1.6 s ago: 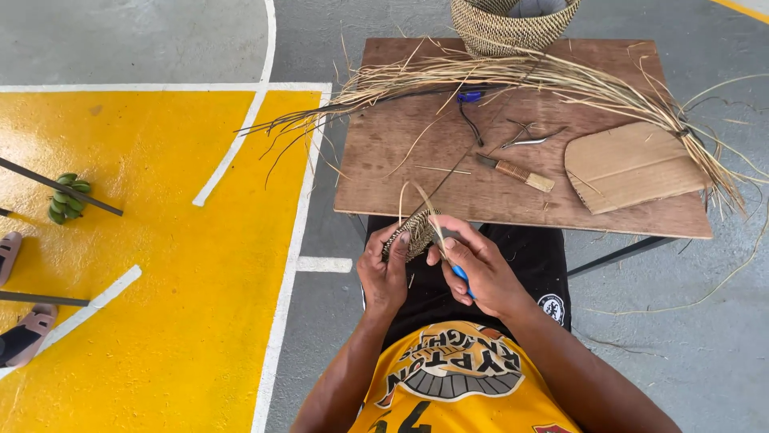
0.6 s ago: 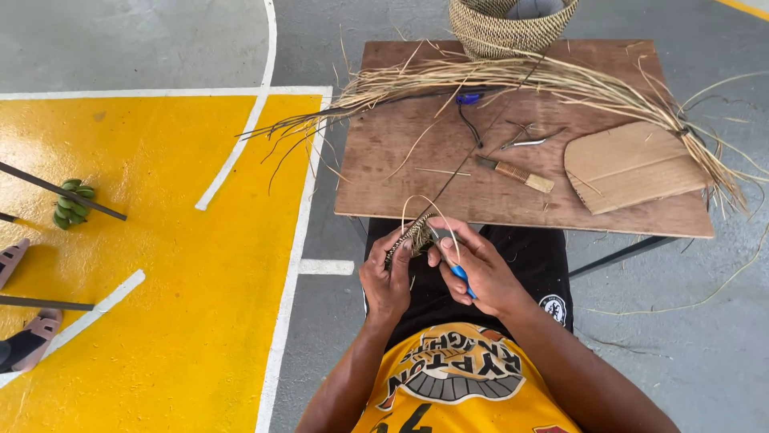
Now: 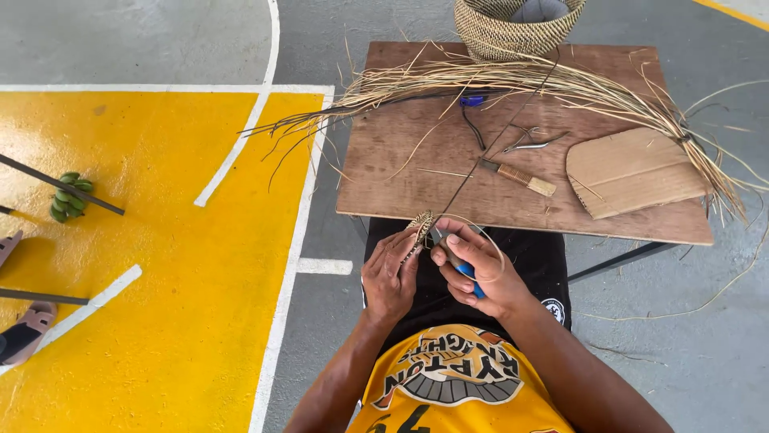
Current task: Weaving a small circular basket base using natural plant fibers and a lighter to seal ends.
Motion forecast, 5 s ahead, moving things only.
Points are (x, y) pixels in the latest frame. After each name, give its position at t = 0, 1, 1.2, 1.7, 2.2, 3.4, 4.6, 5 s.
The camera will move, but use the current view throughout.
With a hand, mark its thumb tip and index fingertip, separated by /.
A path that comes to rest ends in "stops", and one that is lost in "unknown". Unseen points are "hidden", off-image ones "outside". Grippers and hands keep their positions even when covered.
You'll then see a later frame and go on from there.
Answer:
small round woven basket base: (418, 236) (423, 238) (424, 234) (423, 245) (429, 227) (433, 244) (441, 229) (446, 227)
blue-handled awl: (461, 266) (464, 248) (466, 248) (465, 229) (565, 206) (466, 225) hidden hidden
pale weaving fiber strand: (478, 231) (494, 239) (502, 242) (448, 213) (479, 173) (448, 175) (446, 182) (460, 160)
left hand: (416, 250)/(415, 233) (425, 252)/(422, 240) (426, 251)/(424, 238) (427, 251)/(423, 239) (420, 218)/(419, 199) (435, 227)/(432, 202) (433, 223)/(433, 212) (437, 224)/(437, 213)
right hand: (452, 237)/(434, 226) (434, 248)/(434, 230) (434, 247)/(440, 233) (438, 224)/(436, 226) (584, 182)/(567, 154) (439, 221)/(438, 210) (451, 154)/(465, 161) (470, 101)/(496, 120)

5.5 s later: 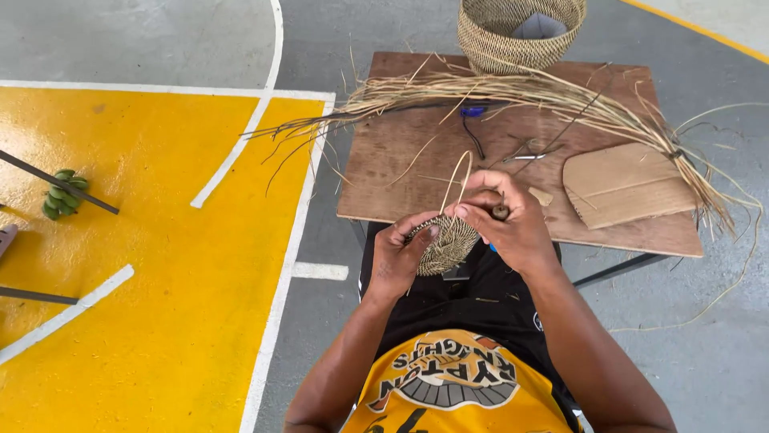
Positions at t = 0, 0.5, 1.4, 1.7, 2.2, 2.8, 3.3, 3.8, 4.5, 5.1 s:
blue-handled awl: (497, 223) (482, 223) hidden hidden hidden hidden (494, 251) (490, 254) stops
pale weaving fiber strand: (463, 166) (459, 178) (455, 259) (453, 263) (453, 274) (424, 172) (444, 159) (444, 170) (430, 204) (453, 258)
left hand: (436, 230)/(438, 217) (438, 232)/(440, 217) (437, 236)/(441, 218) (436, 241)/(441, 221) (439, 248)/(444, 229) (412, 222)/(412, 205) (412, 242)/(413, 252) (410, 252)/(413, 254) (431, 240)/(428, 236) (442, 257)/(441, 243)
right hand: (462, 208)/(466, 188) (449, 213)/(446, 201) (451, 215)/(448, 210) (460, 186)/(469, 186) (456, 229)/(460, 223) (459, 233)/(457, 237) (477, 223)/(474, 231) (474, 227)/(472, 233) (461, 242)/(458, 238) (478, 230)/(469, 216)

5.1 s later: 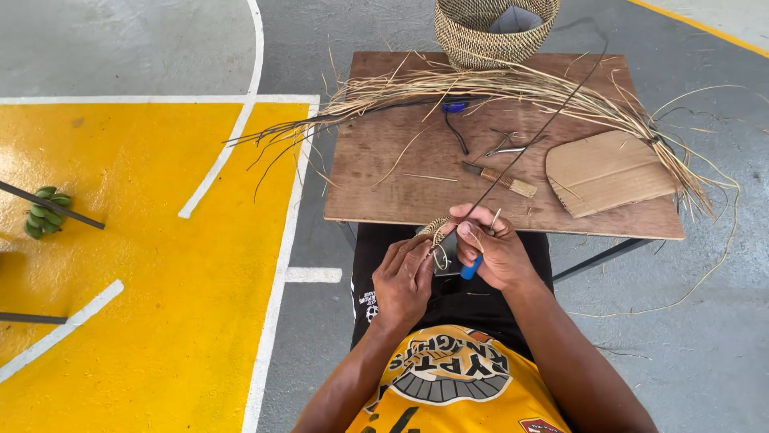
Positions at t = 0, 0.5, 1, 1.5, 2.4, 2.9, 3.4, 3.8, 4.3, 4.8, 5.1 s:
small round woven basket base: (433, 233) (428, 229) (423, 228) (426, 227) (426, 240) (428, 243) (432, 240) (429, 246) stops
blue-handled awl: (478, 255) (491, 244) hidden hidden hidden hidden (530, 192) (488, 235) (479, 240) hidden hidden
pale weaving fiber strand: (442, 256) (450, 229) (453, 245) (453, 240) (438, 218) (421, 205) (459, 196) (451, 177) (460, 193) (452, 214) (458, 211)
left hand: (431, 255)/(429, 242) (424, 248)/(420, 234) (421, 249)/(419, 234) (427, 247)/(425, 230) (428, 248)/(426, 235) (431, 249)/(430, 234) (424, 243)/(424, 229) (424, 243)/(426, 226) stops
right hand: (467, 227)/(457, 213) (470, 215)/(462, 204) (439, 247)/(440, 231) (440, 237)/(445, 227) (443, 199)/(442, 202) (438, 196)/(467, 207) (501, 164)/(495, 168) (450, 234)/(450, 220) (444, 239)/(445, 227) (433, 243)/(434, 238) (437, 241)/(439, 234)

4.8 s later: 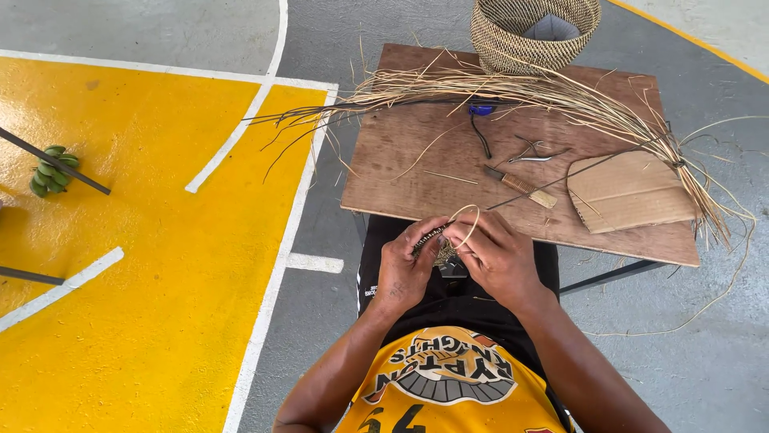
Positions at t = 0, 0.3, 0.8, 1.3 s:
pale weaving fiber strand: (471, 212) (478, 210) (472, 281) (472, 200)
left hand: (441, 239)/(445, 219) (442, 240)/(446, 221) (443, 261)/(453, 237) (439, 246)/(445, 228)
right hand: (449, 239)/(451, 234) (452, 238)/(456, 231) (464, 238)/(462, 230) (478, 232)/(475, 220)

